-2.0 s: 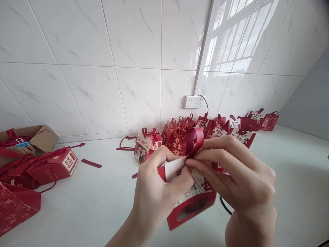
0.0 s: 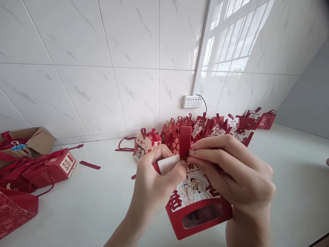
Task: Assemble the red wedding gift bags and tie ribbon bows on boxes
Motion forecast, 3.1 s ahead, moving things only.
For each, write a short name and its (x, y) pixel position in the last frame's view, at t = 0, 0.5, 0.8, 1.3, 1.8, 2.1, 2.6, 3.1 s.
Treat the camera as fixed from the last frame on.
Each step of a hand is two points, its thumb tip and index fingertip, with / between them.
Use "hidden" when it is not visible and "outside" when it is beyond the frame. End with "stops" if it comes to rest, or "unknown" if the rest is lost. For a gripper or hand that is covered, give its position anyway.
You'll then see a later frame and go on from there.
red gift bag with clear window and white wedding print: (195, 192) (195, 187) (196, 185) (195, 192) (198, 188) (222, 223) outside hidden
left hand: (185, 162)/(174, 170) (186, 169)/(174, 178) (187, 168)/(178, 177) (192, 164)/(186, 165) (190, 160)/(182, 170) (215, 179)/(204, 186) outside/(286, 245) unknown
right hand: (199, 154)/(192, 159) (198, 160)/(195, 151) (198, 155)/(199, 156) (199, 146)/(212, 123) (197, 159)/(194, 150) (220, 176)/(221, 184) outside unknown

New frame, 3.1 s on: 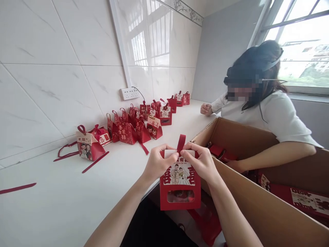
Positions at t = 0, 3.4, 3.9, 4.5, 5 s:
red gift bag with clear window and white wedding print: (180, 178) hidden (307, 178) outside outside
left hand: (178, 155)/(174, 157) (248, 180)/(242, 159) (270, 182)/(266, 172) (253, 184)/(250, 173) (247, 184)/(243, 176)

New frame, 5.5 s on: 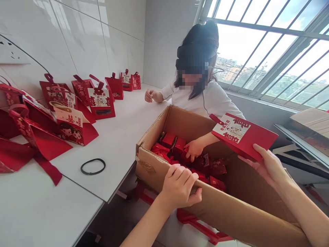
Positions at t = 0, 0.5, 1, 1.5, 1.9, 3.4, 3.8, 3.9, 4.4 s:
red gift bag with clear window and white wedding print: (243, 137) (236, 138) (236, 139) (233, 140) (232, 141) (222, 152) (217, 151) (217, 150) (221, 140)
right hand: (251, 145)/(253, 144) (245, 147)/(248, 143) (245, 147)/(249, 142) (242, 147)/(247, 143) (241, 148)/(247, 143) (225, 153)/(239, 152) (219, 151)/(234, 148) (219, 151)/(231, 149) (223, 144)/(235, 139)

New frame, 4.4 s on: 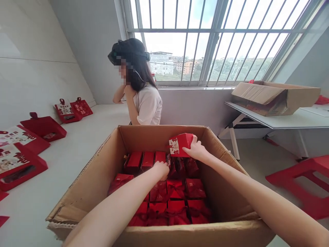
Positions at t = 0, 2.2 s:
left hand: (167, 180)/(168, 173) (152, 207)/(147, 214)

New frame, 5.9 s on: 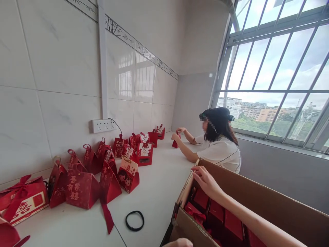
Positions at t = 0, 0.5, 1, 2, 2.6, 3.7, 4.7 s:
pink and red gift bag with cartoon bride and groom: (6, 233) (6, 233) (6, 233) outside (71, 217) outside outside
right hand: (197, 176)/(194, 176) (59, 214)/(59, 210) (80, 223)/(77, 226) (80, 213)/(85, 226) (114, 172)/(102, 184) (73, 194)/(80, 195) (78, 195)/(89, 203)

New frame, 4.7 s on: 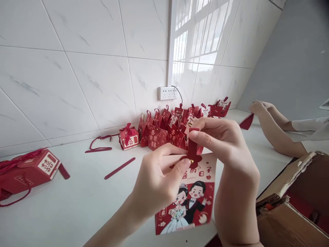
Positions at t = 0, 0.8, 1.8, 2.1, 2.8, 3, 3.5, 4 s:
pink and red gift bag with cartoon bride and groom: (185, 192) (178, 190) (168, 173) (167, 173) (162, 182) (163, 182) (165, 189) (167, 180)
left hand: (188, 159)/(190, 160) (182, 150)/(176, 151) (167, 144)/(165, 161) (168, 148)/(165, 169) (169, 151)/(159, 172) (170, 150)/(162, 168) (168, 149)/(162, 172) (163, 142)/(164, 160)
right hand: (187, 133)/(195, 145) (192, 123)/(186, 127) (178, 142)/(176, 142) (184, 151)/(176, 152) (187, 149)/(174, 153) (187, 148)/(173, 151) (189, 146)/(174, 153) (182, 147)/(180, 140)

